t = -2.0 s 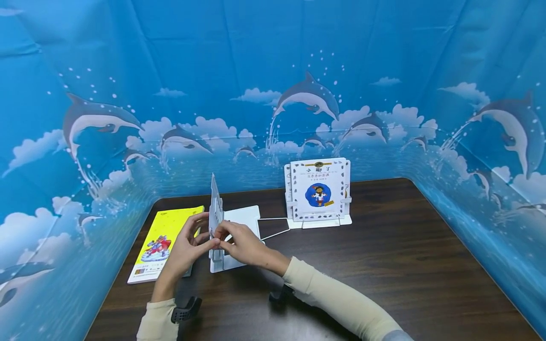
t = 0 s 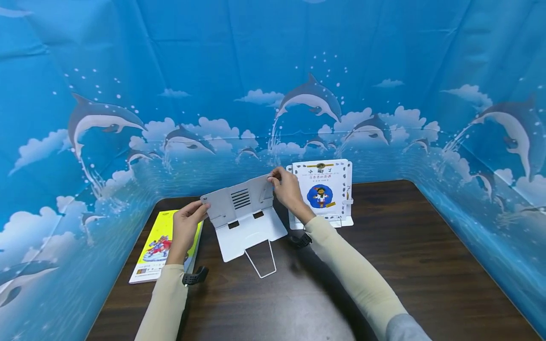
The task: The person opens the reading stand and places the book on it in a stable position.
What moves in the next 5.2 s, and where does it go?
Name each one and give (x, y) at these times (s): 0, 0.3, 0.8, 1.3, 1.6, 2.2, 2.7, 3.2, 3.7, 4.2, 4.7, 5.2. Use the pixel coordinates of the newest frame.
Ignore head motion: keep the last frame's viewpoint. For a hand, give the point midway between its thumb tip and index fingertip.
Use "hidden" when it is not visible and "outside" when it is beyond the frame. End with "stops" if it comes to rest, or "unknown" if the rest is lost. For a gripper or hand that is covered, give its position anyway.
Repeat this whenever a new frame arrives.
left hand: (201, 202) (208, 191) (211, 188) (211, 188) (211, 189) (211, 190) (211, 191) (210, 196) (209, 200) (210, 200) (208, 202) (205, 216)
right hand: (262, 177) (269, 177) (272, 183) (249, 272) (253, 272) (248, 252) (253, 224) (255, 222) (256, 222) (272, 207) (272, 189) (265, 181)

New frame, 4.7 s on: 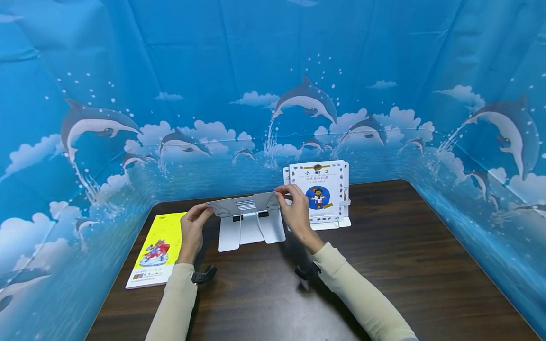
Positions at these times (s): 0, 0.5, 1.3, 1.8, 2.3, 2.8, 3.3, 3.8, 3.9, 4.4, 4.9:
white metal reading stand with space cartoons: (247, 212) (243, 217) (244, 221) (244, 220) (245, 226) (244, 226) (242, 227) (240, 227) (240, 226) (243, 215) (246, 205)
left hand: (204, 205) (202, 219) (233, 239) (251, 240) (232, 216) (223, 196) (226, 192) (217, 196) (215, 197) (207, 199) (209, 197)
right hand: (269, 191) (262, 183) (244, 173) (233, 175) (244, 177) (256, 205) (249, 228) (252, 223) (254, 219) (263, 193) (267, 181)

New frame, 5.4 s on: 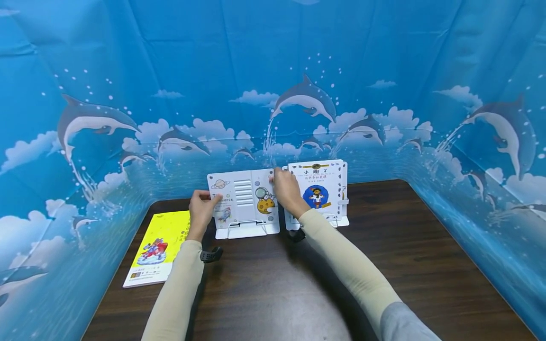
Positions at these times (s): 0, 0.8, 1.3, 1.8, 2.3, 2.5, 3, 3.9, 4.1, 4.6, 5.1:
yellow book: (160, 246) (160, 246) (169, 244) (175, 245) (175, 242) (176, 237) (182, 220) (214, 183) (223, 177) (234, 173) (238, 180)
left hand: (208, 194) (181, 215) (145, 237) (146, 247) (147, 238) (147, 233) (151, 215) (186, 184) (195, 178) (210, 172) (213, 180)
right hand: (266, 178) (240, 208) (206, 242) (195, 248) (197, 246) (197, 245) (205, 229) (242, 191) (249, 186) (259, 181) (261, 188)

